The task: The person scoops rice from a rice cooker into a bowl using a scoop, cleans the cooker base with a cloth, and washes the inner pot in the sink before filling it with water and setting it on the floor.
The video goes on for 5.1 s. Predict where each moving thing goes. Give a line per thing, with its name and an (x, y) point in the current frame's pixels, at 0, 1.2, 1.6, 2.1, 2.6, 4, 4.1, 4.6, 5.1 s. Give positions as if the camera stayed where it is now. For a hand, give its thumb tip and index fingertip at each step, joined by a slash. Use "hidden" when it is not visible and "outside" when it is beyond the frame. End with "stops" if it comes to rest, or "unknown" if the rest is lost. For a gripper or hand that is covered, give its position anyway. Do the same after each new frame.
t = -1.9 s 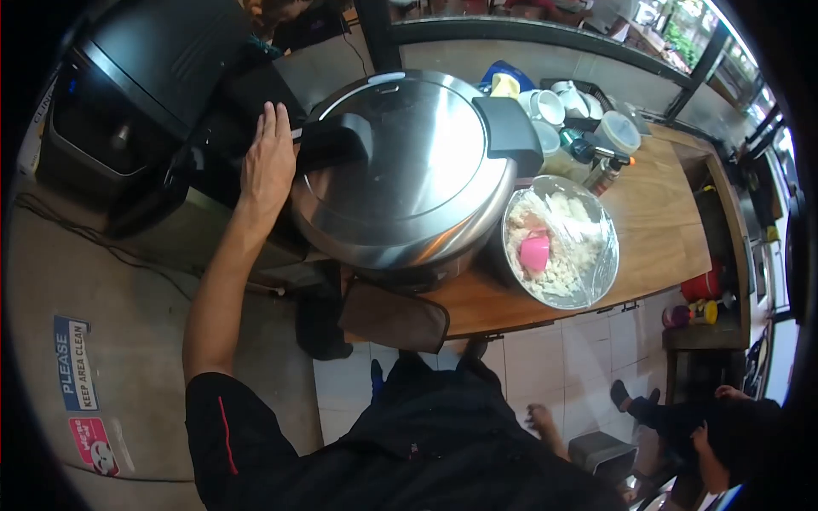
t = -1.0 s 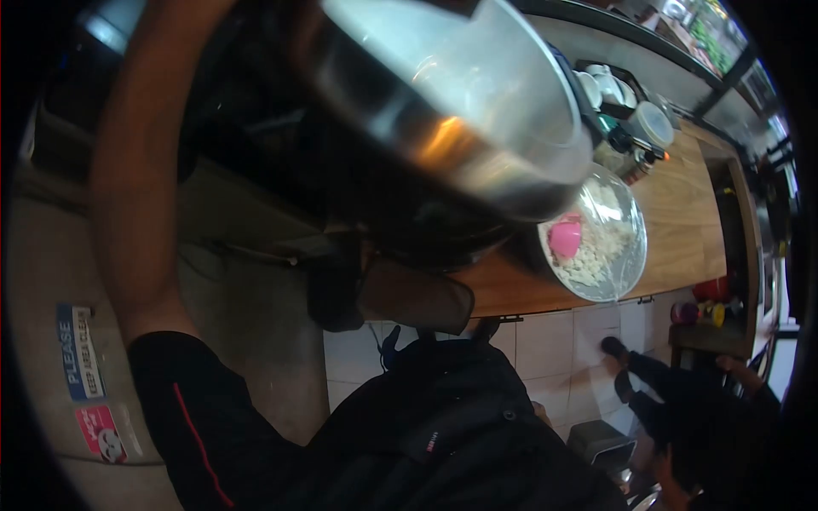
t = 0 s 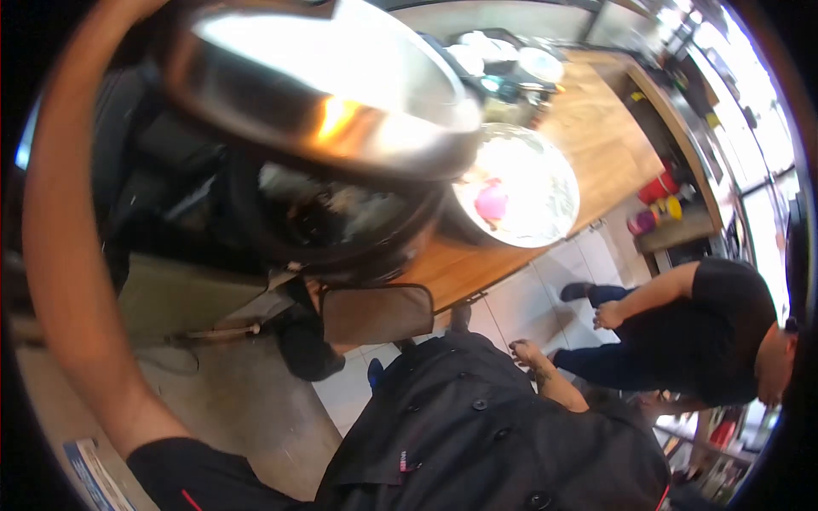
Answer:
steel rice cooker lid: (326, 83) (336, 48) (321, 110) (338, 148) (288, 98) (540, 53) (552, 61) (587, 96) (587, 96)
right hand: (510, 345)/(510, 346) (496, 343)/(493, 340) (504, 338)/(502, 344) (501, 355)/(497, 357) (363, 70)/outside outside (596, 2)/outside (471, 161)/(445, 138) (491, 137)/(468, 136)

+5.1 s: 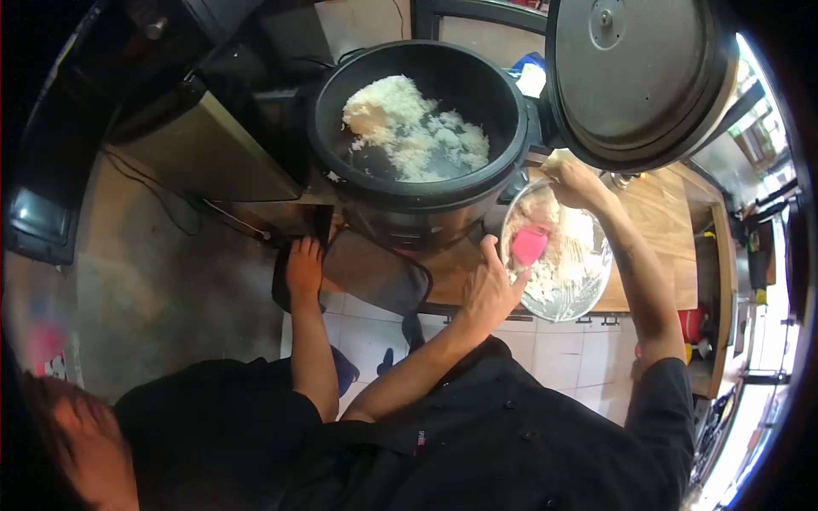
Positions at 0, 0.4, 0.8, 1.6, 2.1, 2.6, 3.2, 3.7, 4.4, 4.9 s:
metal bowl of rice: (556, 250) (555, 261) (560, 279) (556, 263) (552, 255) (556, 258) stops
clear plastic wrap: (571, 250) (569, 263) (577, 274) (577, 240) (569, 220) (572, 222) (566, 209) (581, 220) stops
pink plastic scoop: (528, 245) (528, 245) (528, 245) (528, 245) (528, 245) (528, 245) (528, 245) (532, 256) (525, 283) (534, 275)
left hand: (519, 266)/(499, 242) (510, 287)/(505, 279) (512, 303)/(507, 295) (525, 299)/(523, 286) (527, 302)/(521, 292) (525, 301)/(524, 287) (520, 286)/(517, 279) (520, 284)/(512, 277) (499, 271)/(486, 260) (501, 267)/(489, 257)
right hand: (555, 180)/(537, 168) (580, 185)/(567, 171) (570, 224)/(568, 199) (608, 298)/(614, 279) (613, 267)/(603, 267) (607, 250)/(605, 225) (609, 231)/(602, 235) (554, 250)/(549, 247) (543, 286)/(535, 282) (553, 275)/(546, 275)

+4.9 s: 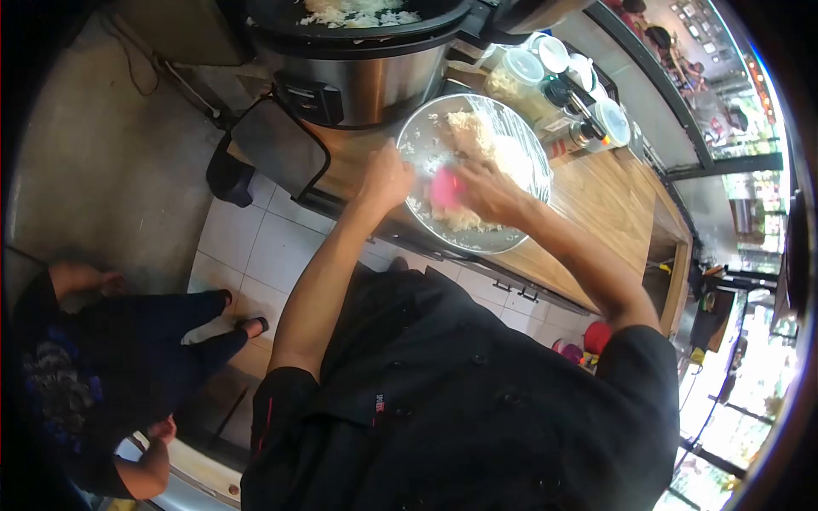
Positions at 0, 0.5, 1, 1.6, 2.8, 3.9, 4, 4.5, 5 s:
metal bowl of rice: (474, 174) (478, 178) (479, 181) (472, 180) (444, 156) stops
pink plastic scoop: (446, 188) (528, 174) (475, 151) (487, 163) outside outside outside outside outside
left hand: (405, 159)/(397, 148) (411, 166)/(401, 155) (414, 167)/(405, 155) (409, 167)/(401, 155) (270, 3)/outside unknown
right hand: (468, 195)/(459, 193) (545, 213)/(539, 209) (485, 180)/(481, 175) (506, 179)/(499, 180) outside (315, 15)/(352, 15) (311, 3)/(341, 12) (291, 4)/(329, 15) outside

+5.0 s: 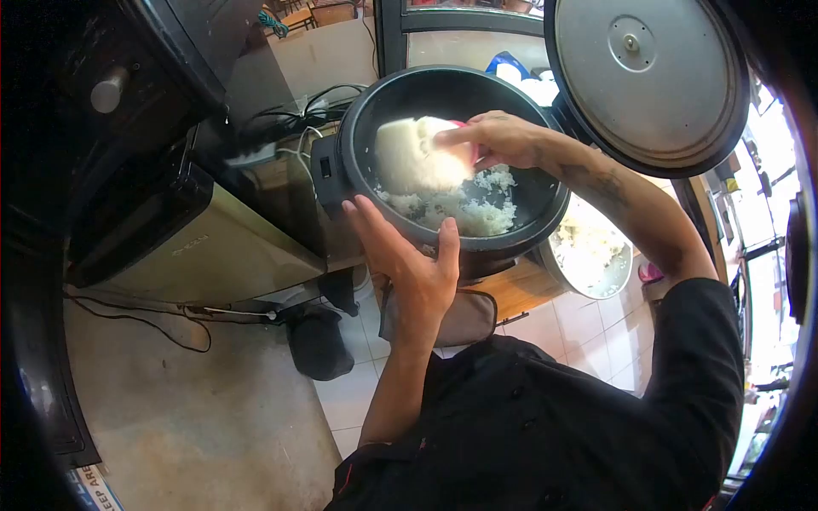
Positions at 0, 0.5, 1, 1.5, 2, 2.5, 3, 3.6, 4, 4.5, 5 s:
pink plastic scoop: (465, 141) (593, 187) (617, 256) (602, 247) (630, 226) (402, 126) (496, 221) (400, 172) (473, 164) (636, 223) (602, 240)
left hand: (451, 225)/(363, 197) (451, 223)/(370, 194) (444, 219)/(378, 198) (554, 270)/(544, 269) (552, 271)/(542, 270) (487, 243)/(398, 174) (472, 244)/(377, 177) (477, 243)/(373, 176) (480, 236)/(382, 169) (632, 278)/(614, 203) (528, 302)/(519, 287)
right hand: (440, 145)/(448, 150) (625, 144)/(580, 147) (626, 234)/(606, 237) (606, 265)/(605, 260) (650, 233)/(643, 236) (424, 139)/(420, 135) (490, 215)/(506, 215) (415, 185)/(401, 165) (474, 148)/(462, 157) (644, 210)/(629, 213) (602, 260)/(606, 257)

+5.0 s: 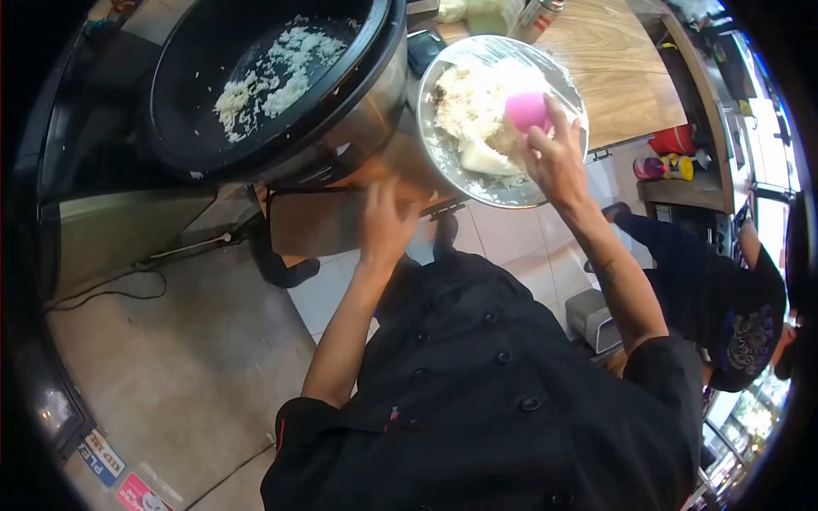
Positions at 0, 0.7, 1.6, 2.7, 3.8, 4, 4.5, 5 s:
pink plastic scoop: (527, 112) (545, 117) (211, 33) (257, 115) (238, 70) (279, 46) (252, 114) (169, 83)
left hand: (415, 199)/(400, 180) (472, 163)/(471, 148) (128, 111)/(123, 95) (166, 216)/(165, 186) (156, 82)/(154, 71) (157, 83)/(155, 71) (155, 82)/(158, 66) (138, 93)/(139, 72)
right hand: (530, 141)/(535, 137) (550, 147)/(558, 146) (249, 41)/(249, 32) (278, 97)/(289, 87) (270, 62)/(274, 65) (306, 53)/(312, 47) (250, 121)/(271, 115) (184, 60)/(192, 76)

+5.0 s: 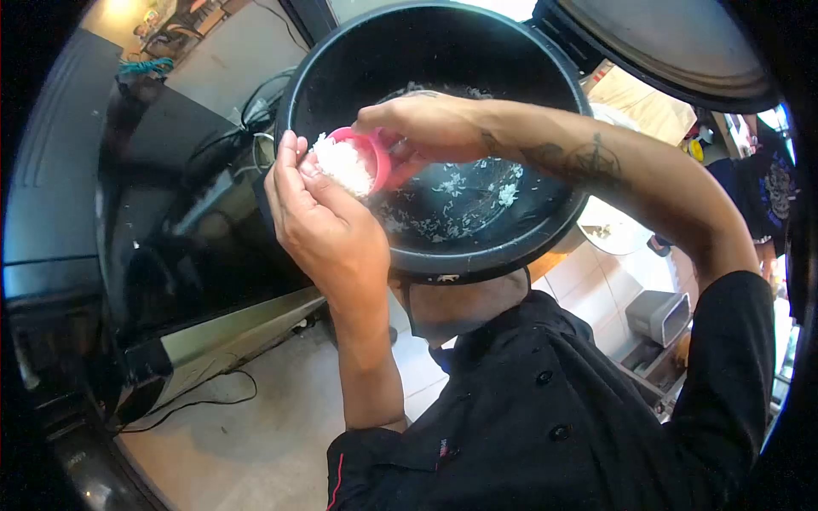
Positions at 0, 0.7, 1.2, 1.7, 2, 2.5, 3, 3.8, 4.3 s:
pink plastic scoop: (354, 161) (661, 162) (657, 148) (639, 160) (620, 193) (634, 200) stops
black inner pot: (435, 143) (435, 143) (435, 143) (435, 143) (435, 143) (436, 124) (433, 54) (710, 307) (726, 184)
left hand: (306, 169)/(292, 137) (327, 156)/(308, 136) (326, 161)/(308, 142) (327, 166)/(314, 141) (339, 163)/(317, 138) (306, 136)/(268, 141) (151, 47)/(182, 48) (762, 374)/(749, 348) (738, 146)/(735, 152)
right hand: (359, 130)/(356, 153) (676, 186)/(675, 187) (697, 166)/(681, 161) (687, 186)/(682, 190) (630, 214)/(634, 209) (579, 123)/(598, 131) (682, 58)/(662, 66) (761, 286)/(753, 286) (759, 210)/(755, 210)

